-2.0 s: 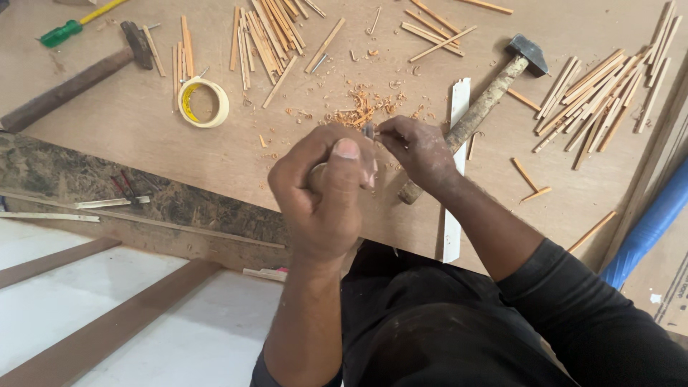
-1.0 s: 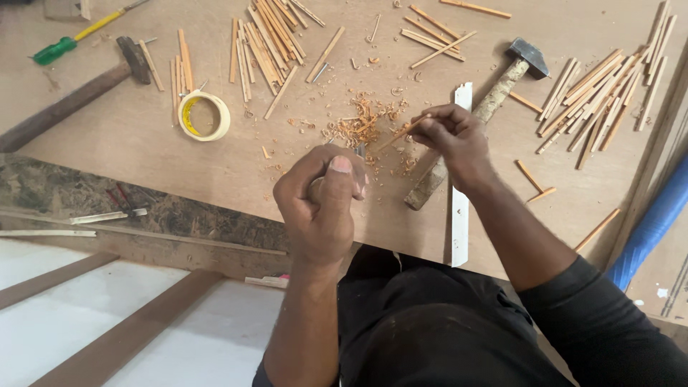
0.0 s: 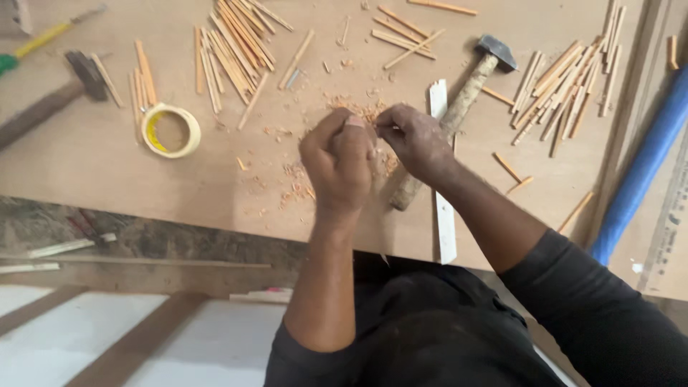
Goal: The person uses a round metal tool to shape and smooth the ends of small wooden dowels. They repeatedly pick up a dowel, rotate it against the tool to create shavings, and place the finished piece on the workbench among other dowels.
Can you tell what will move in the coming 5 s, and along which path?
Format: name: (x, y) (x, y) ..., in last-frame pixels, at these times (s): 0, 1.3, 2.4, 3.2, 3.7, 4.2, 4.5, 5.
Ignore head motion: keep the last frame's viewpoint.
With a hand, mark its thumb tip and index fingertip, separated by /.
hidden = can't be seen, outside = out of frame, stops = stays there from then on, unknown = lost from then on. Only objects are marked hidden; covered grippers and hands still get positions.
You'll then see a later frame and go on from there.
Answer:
round-handled metal chisel: (349, 143) (300, 183) (304, 173) (302, 170) (301, 169) (293, 169) (302, 161) (335, 168)
small wooden dowel: (378, 129) (381, 46) stops
small wooden dowel: hidden outside outside outside (275, 43) (368, 122) (361, 132) (370, 128)
left hand: (357, 110)/(367, 141) (309, 190)/(319, 192) (296, 182)/(311, 186) (296, 181)/(309, 190) (295, 185)/(312, 193) (286, 168)/(307, 177) (293, 148)/(310, 165) (325, 142)/(345, 172)
right hand: (384, 125)/(385, 119) (278, 15)/(280, 12) outside outside outside (371, 104)/(368, 96) (365, 125)/(365, 115) (360, 133)/(368, 137)

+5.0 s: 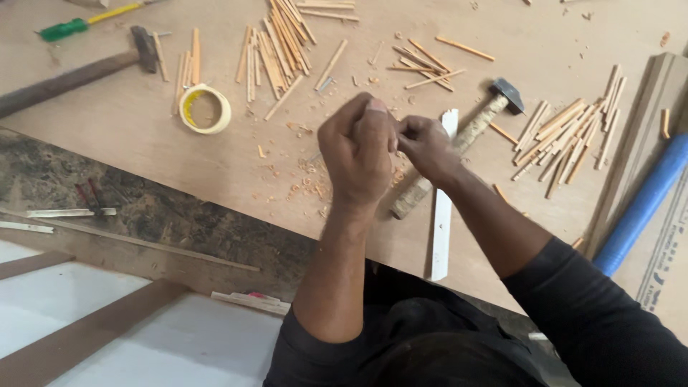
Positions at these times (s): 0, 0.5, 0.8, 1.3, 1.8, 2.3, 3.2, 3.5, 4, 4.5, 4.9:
round-handled metal chisel: (376, 134) (378, 130) (373, 135) (369, 133) (366, 145) (362, 142) (369, 135) (378, 125) (374, 129) (365, 132) (362, 133)
small wooden dowel: (397, 137) (388, 135) (386, 132) (384, 132) (381, 131) (379, 130) (385, 133) (384, 132) (383, 130) (382, 128) (376, 134)
left hand: (374, 107)/(384, 141) (367, 102)/(381, 134) (361, 110)/(373, 139) (366, 112)/(376, 138) (357, 121)/(370, 146) (339, 122)/(361, 145) (337, 104)/(362, 131) (355, 89)/(379, 121) (356, 88)/(377, 120) (348, 105)/(368, 129) (345, 113)/(365, 139)
right hand: (389, 135)/(395, 141) (389, 136)/(394, 139) (385, 134)/(389, 138) (378, 141)/(385, 142) (378, 145)/(385, 145) (380, 137)/(383, 139) (383, 132)/(389, 137) (388, 135)/(392, 136) (382, 139)/(385, 140) (379, 138)/(385, 140) (377, 136)/(383, 140)

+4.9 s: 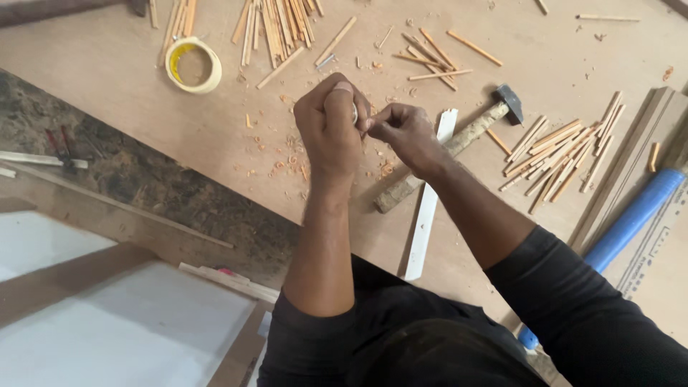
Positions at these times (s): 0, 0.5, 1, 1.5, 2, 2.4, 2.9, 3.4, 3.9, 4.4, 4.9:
round-handled metal chisel: (354, 115) (353, 133) (342, 134) (363, 125) (380, 125) (366, 113) (390, 115) (373, 124) (368, 126) (360, 129) (376, 141)
small wooden dowel: (369, 124) (376, 128) (383, 132) (379, 128) (378, 129) (378, 129) (378, 128) (379, 126) (380, 125) (376, 130) (387, 141)
left hand: (338, 90)/(355, 122) (342, 106)/(357, 131) (320, 109)/(337, 131) (347, 97)/(364, 130) (365, 93)/(372, 128) (356, 82)/(373, 118) (381, 95)/(386, 127) (363, 88)/(374, 122) (355, 103)/(369, 136) (344, 107)/(358, 136) (366, 118)/(378, 149)
right hand: (369, 125)/(374, 130) (370, 128)/(372, 131) (398, 122)/(395, 123) (378, 133)/(382, 134) (371, 140)/(374, 139) (381, 131)/(382, 131) (381, 135)/(383, 134) (377, 133)/(383, 133) (381, 128)/(383, 129) (379, 130)/(384, 134) (389, 144)/(389, 141)

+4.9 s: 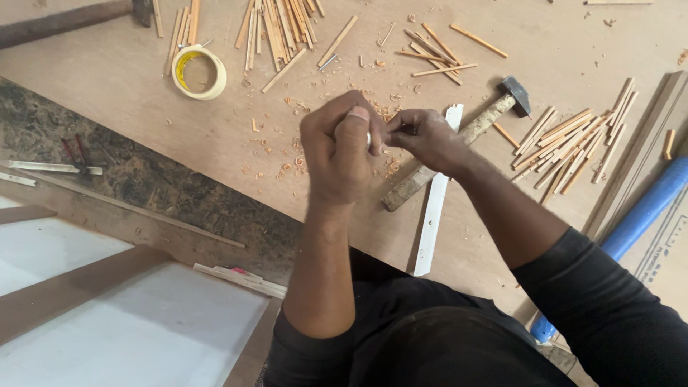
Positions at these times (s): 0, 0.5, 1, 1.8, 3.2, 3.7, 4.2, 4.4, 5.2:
round-handled metal chisel: (368, 139) (382, 136) (356, 145) (353, 146) (307, 138) (365, 113) (370, 127) (383, 124) (400, 111)
small wooden dowel: (385, 138) (386, 137) (387, 137) (405, 140) (380, 145) (395, 145) (392, 140) (391, 137) hidden
left hand: (356, 117)/(370, 147) (382, 115)/(385, 148) (348, 126)/(360, 149) (335, 120)/(346, 144) (380, 145)/(377, 134) (392, 94)/(396, 112) (385, 107)/(387, 130) (389, 94)/(390, 127) (406, 77)/(407, 115)
right hand: (387, 140)/(386, 138) (386, 142)/(388, 144) (408, 127)/(399, 127) (443, 133)/(439, 127) (384, 155)/(384, 147) (408, 136)/(414, 123) (395, 141)/(400, 138) stops

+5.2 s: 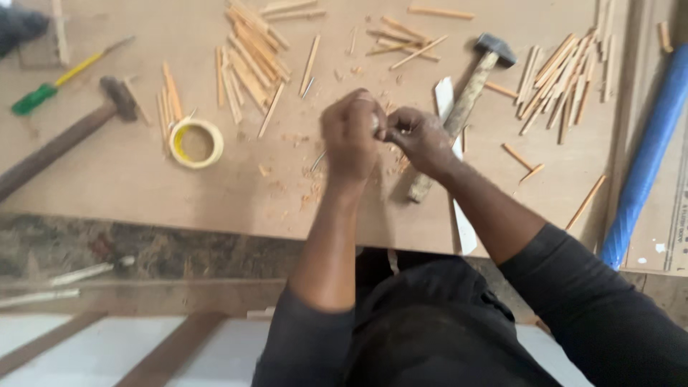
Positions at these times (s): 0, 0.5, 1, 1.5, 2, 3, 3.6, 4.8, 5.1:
round-handled metal chisel: (372, 123) (375, 130) (378, 117) (370, 129) (352, 133) (372, 131) (351, 138) (353, 139) (344, 156)
left hand: (365, 90)/(380, 123) (362, 90)/(382, 120) (365, 92)/(380, 126) (353, 108)/(370, 134) (337, 110)/(359, 135) (362, 106)/(377, 135) (333, 117)/(355, 139) (336, 115)/(357, 139) (327, 133)/(351, 154)
right hand: (381, 138)/(389, 135) (389, 130)/(392, 132) (382, 135)/(385, 138) (380, 140)/(382, 138) (384, 137)/(387, 136) (379, 144)/(386, 143) (371, 139)/(375, 140) (369, 136)/(371, 137) (393, 127)/(395, 130)

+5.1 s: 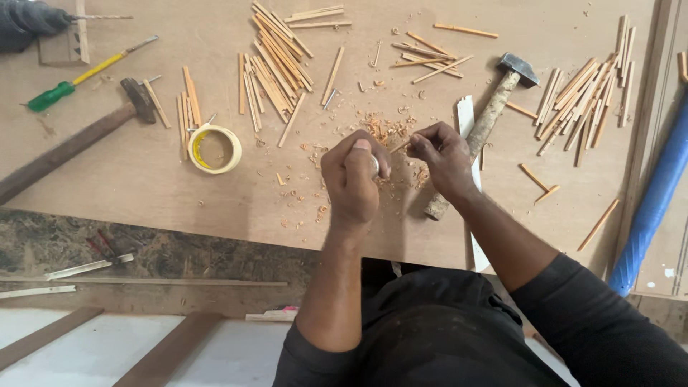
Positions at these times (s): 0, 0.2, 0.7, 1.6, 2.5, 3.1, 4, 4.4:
round-handled metal chisel: (374, 166) (383, 165) (393, 164) (379, 169) (370, 178) (354, 176) (321, 180) (321, 187)
small wooden dowel: (400, 147) (403, 149) (404, 152) (391, 151) (378, 70) (408, 63) stops
small wooden dowel: (241, 84) (241, 84) (241, 84) (241, 84) (241, 84) (241, 84) (238, 73) (289, 103)
left hand: (360, 142)/(381, 164) (370, 143)/(388, 167) (381, 140)/(397, 163) (366, 153)/(383, 175) (359, 159)/(377, 181) (342, 163)/(358, 181) (335, 196)/(351, 205) (321, 197)/(339, 205)
right hand: (414, 135)/(415, 138) (413, 142)/(417, 144) (405, 154)/(408, 150) (390, 159)/(392, 153) (371, 76)/(375, 71) (270, 137)/(254, 137) (232, 105)/(219, 108) (277, 49)/(275, 44)

